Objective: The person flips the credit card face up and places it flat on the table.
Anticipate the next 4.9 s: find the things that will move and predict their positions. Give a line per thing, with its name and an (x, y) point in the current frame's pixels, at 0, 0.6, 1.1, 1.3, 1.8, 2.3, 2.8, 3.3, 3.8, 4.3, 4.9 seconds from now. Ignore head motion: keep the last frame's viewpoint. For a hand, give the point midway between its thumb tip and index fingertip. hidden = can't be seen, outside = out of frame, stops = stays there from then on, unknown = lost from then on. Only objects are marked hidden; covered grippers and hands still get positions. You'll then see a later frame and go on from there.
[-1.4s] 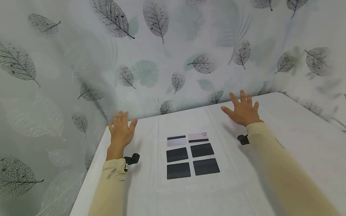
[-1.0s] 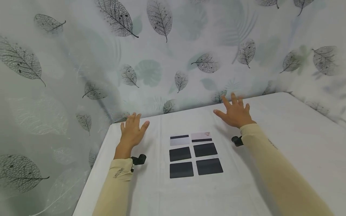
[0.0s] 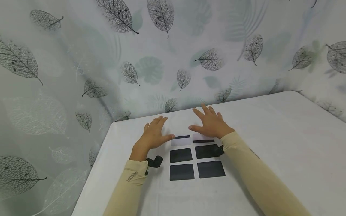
left hand: (172, 127) (174, 131) (178, 135) (178, 138) (180, 139) (181, 139) (180, 140) stops

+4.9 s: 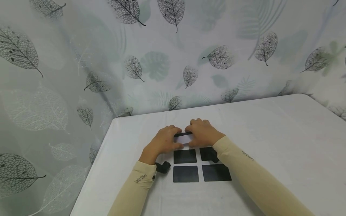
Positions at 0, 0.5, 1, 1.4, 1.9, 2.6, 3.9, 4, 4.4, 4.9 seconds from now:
white credit card with black stripe: (184, 138) (183, 137) (182, 136) (181, 136) (181, 135) (181, 134) (180, 132) stops
left hand: (184, 139) (182, 137) (181, 137) (180, 136) (180, 135) (180, 133) (180, 130) stops

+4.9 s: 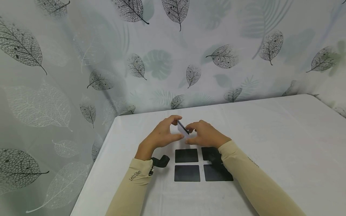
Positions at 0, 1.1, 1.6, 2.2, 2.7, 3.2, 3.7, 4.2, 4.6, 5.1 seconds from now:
left hand: (184, 127) (185, 130) (184, 131) (186, 132) (186, 133) (186, 134) (183, 134) stops
right hand: (187, 136) (186, 136) (187, 127) (186, 129) (186, 131) (187, 133) (189, 132) (189, 134) stops

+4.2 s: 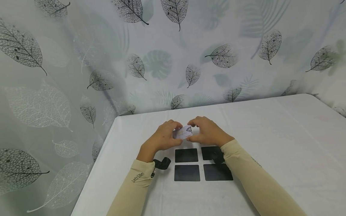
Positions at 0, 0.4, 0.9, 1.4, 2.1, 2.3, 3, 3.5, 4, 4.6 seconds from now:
white credit card with black stripe: (183, 133) (184, 134) (185, 135) (186, 136) (189, 139) (189, 139) (189, 139) (189, 139) (189, 139) hidden
left hand: (183, 134) (183, 135) (184, 136) (185, 137) (186, 137) (186, 137) (191, 137) (192, 137) (197, 138) (204, 138)
right hand: (189, 133) (189, 133) (190, 135) (191, 136) (191, 135) (193, 135) (207, 139) (207, 140) (206, 139) (203, 135)

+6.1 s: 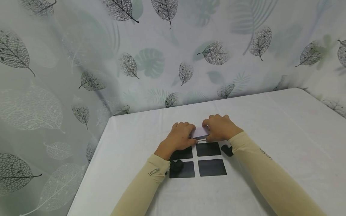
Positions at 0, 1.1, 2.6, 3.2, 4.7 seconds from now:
right hand: (207, 134) (206, 135) (200, 129) (200, 129) (204, 131)

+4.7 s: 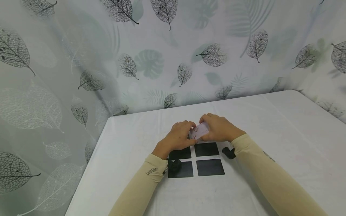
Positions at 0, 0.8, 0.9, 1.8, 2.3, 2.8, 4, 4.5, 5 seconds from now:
left hand: (198, 134) (198, 134) (198, 134) (199, 135) (198, 135) (195, 136) (180, 153) stops
right hand: (203, 131) (204, 134) (204, 134) (205, 136) (205, 135) (203, 135) (189, 151) (188, 154) (187, 154)

